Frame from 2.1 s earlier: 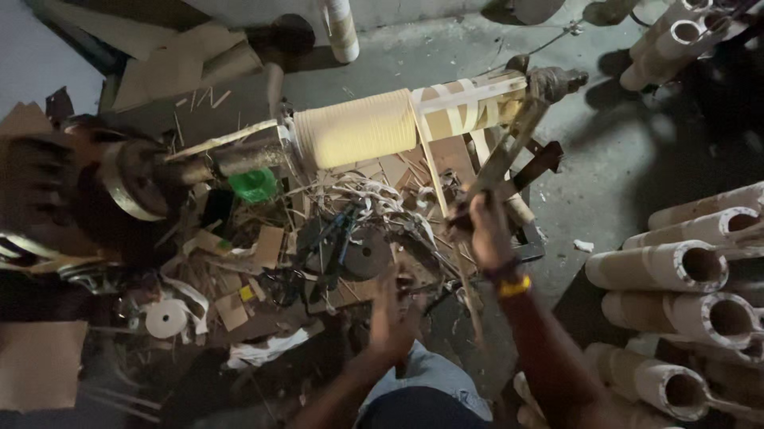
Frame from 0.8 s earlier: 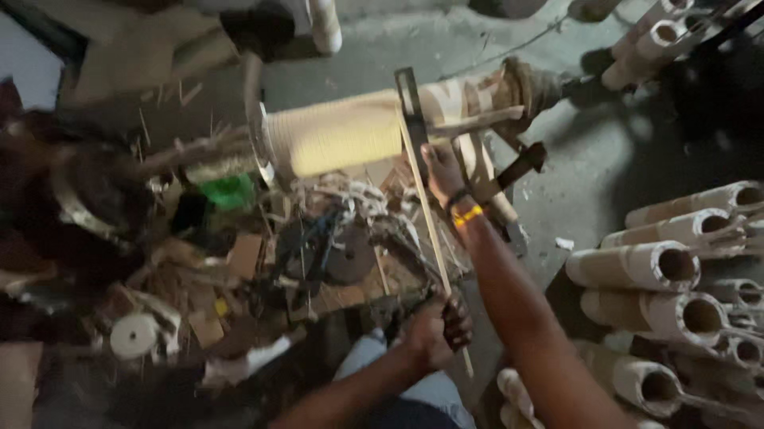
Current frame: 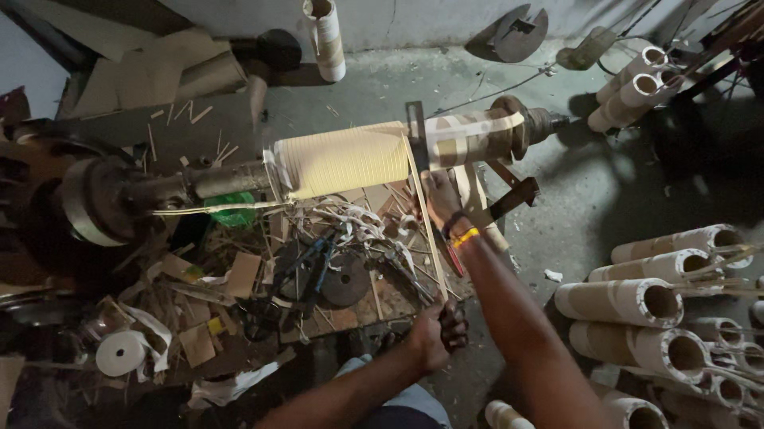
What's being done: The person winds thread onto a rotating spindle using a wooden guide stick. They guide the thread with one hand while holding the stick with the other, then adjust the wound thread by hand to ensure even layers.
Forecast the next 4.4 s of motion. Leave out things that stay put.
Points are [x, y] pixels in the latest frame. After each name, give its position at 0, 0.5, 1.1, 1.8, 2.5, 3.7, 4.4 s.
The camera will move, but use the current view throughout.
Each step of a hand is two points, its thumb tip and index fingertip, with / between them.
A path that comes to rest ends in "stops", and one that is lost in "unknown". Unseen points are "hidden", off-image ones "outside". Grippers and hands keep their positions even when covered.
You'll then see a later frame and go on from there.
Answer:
dark flat guide bar: [421, 153] [428, 159] [419, 150] [429, 148] [415, 157] [416, 153] [441, 146]
left hand: [441, 292]/[450, 311] [430, 256]/[436, 277] [431, 293]/[441, 316] [436, 298]/[445, 327] [437, 303]/[442, 326] [437, 295]/[445, 323] [434, 285]/[444, 308]
right hand: [427, 167]/[422, 174] [431, 168]/[425, 179] [427, 160]/[421, 170] [429, 158]/[425, 162] [414, 161]/[414, 179] [414, 161]/[410, 166] [443, 157]/[433, 168]

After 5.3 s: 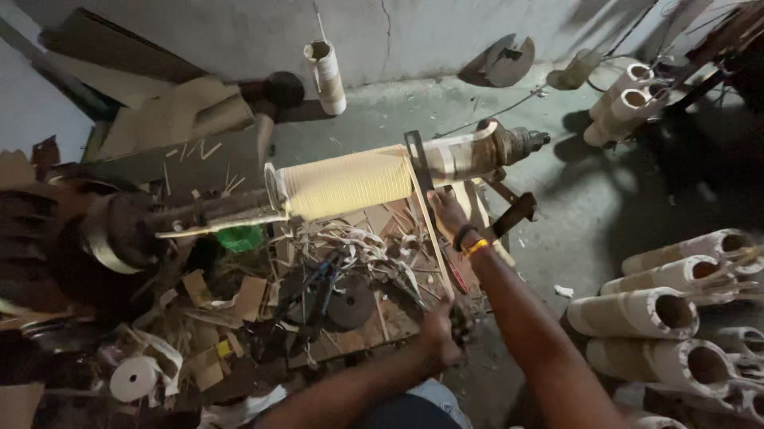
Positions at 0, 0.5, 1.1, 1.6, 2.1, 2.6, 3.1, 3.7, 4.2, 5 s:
dark flat guide bar: [423, 176] [427, 172] [422, 171] [413, 173] [412, 176] [427, 171] [410, 167] [412, 173] [430, 169] [426, 168]
long cream winding strip: [434, 244] [426, 250] stops
left hand: [447, 286]/[459, 305] [438, 297]/[447, 319] [439, 303]/[448, 325] [432, 278]/[443, 300] [436, 303]/[443, 323] [436, 302]/[437, 318] [429, 288]/[439, 313] [431, 288]/[439, 313] [427, 286]/[436, 311] [434, 284]/[440, 305]
right hand: [430, 181]/[428, 193] [427, 180]/[423, 198] [423, 177]/[421, 190] [410, 177]/[417, 190] [417, 185]/[414, 188] [418, 174]/[414, 179] [413, 172]/[417, 191] [414, 180]/[417, 194] [434, 184]/[424, 186] [431, 175]/[422, 190]

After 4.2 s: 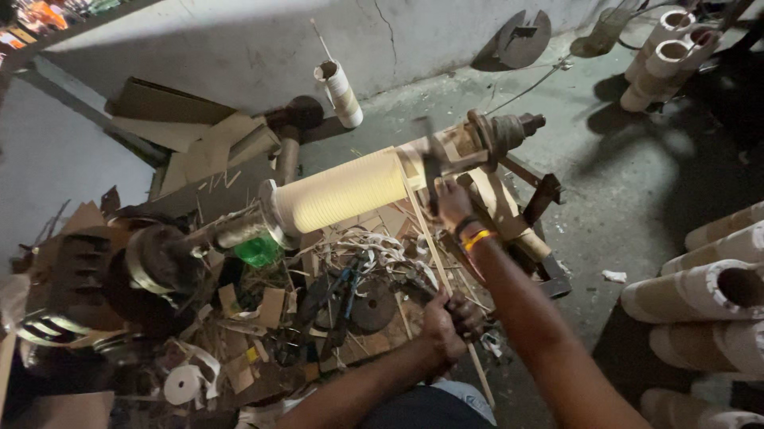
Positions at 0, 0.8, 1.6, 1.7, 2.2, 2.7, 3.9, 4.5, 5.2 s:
long cream winding strip: [432, 250] [438, 247] [440, 250] [439, 250] [441, 246] [444, 246] [443, 246] [448, 247] [451, 248]
left hand: [442, 283]/[452, 307] [450, 281]/[457, 301] [449, 280]/[459, 304] [448, 277]/[460, 302] [448, 271]/[460, 294] [453, 278]/[465, 298] [451, 272]/[461, 296] [457, 263]/[466, 285] [457, 269]/[468, 295]
right hand: [440, 181]/[431, 185] [435, 174]/[428, 189] [426, 179]/[425, 187] [421, 180]/[430, 185] [429, 175]/[430, 186] [435, 180]/[432, 186] [437, 167]/[437, 186] [433, 173]/[432, 179] [444, 171]/[440, 190]

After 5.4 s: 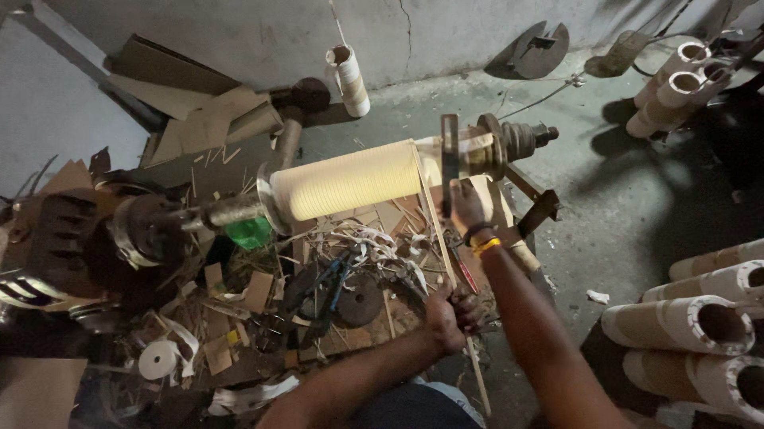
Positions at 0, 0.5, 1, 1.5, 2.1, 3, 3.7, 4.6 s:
dark flat guide bar: [450, 164] [433, 168] [440, 170] [436, 177] [468, 271] hidden [437, 270] [437, 270]
left hand: [447, 273]/[454, 300] [450, 274]/[459, 297] [452, 275]/[461, 302] [447, 277]/[459, 303] [442, 244]/[452, 263] [458, 262]/[473, 284] [463, 262]/[477, 285] [457, 251]/[473, 274]
right hand: [452, 173]/[442, 187] [437, 173]/[436, 178] [446, 179]/[440, 192] [439, 185]/[438, 185] [473, 290]/[465, 301] [464, 189]/[459, 202] [466, 313]/[468, 328] [478, 349]/[478, 362]

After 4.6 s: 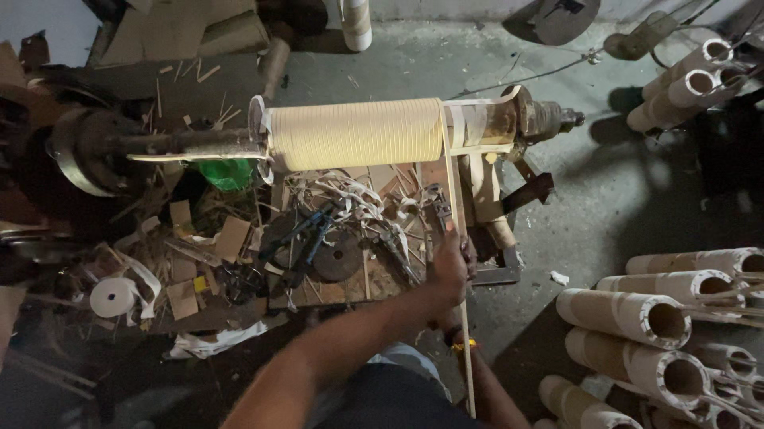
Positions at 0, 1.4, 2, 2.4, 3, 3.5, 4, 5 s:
left hand: [450, 223]/[461, 247] [385, 132]/[351, 106] [378, 158]/[374, 140] [288, 159]/[291, 157] [282, 152]/[279, 145] [279, 159]/[275, 151] [278, 166]/[282, 155] [285, 164]/[286, 156]
right hand: [448, 316]/[445, 327] [420, 258]/[427, 230] [529, 228]/[541, 218] [609, 120]/[621, 105] [554, 85]/[558, 91] [555, 107]/[554, 100] [555, 112]/[552, 105] [553, 112]/[548, 105]

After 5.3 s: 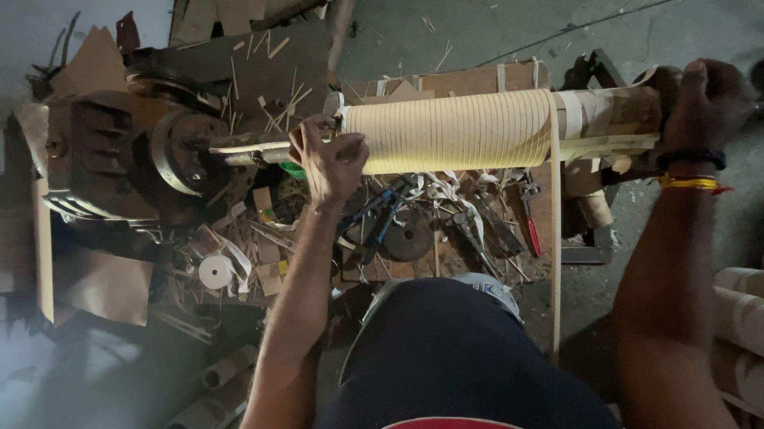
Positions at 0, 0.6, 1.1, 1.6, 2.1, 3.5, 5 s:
left hand: [363, 148]/[358, 139] [364, 148]/[365, 141] [371, 145]/[373, 140] [377, 144]/[375, 140] [378, 150]/[382, 142] [393, 146]/[397, 136] [408, 142]/[409, 138]
right hand: [697, 72]/[692, 69] [695, 73]/[690, 64] [692, 76]/[686, 68] [691, 77]/[685, 67] [689, 80]/[690, 67] [686, 79]/[682, 70] [681, 78]/[679, 66]

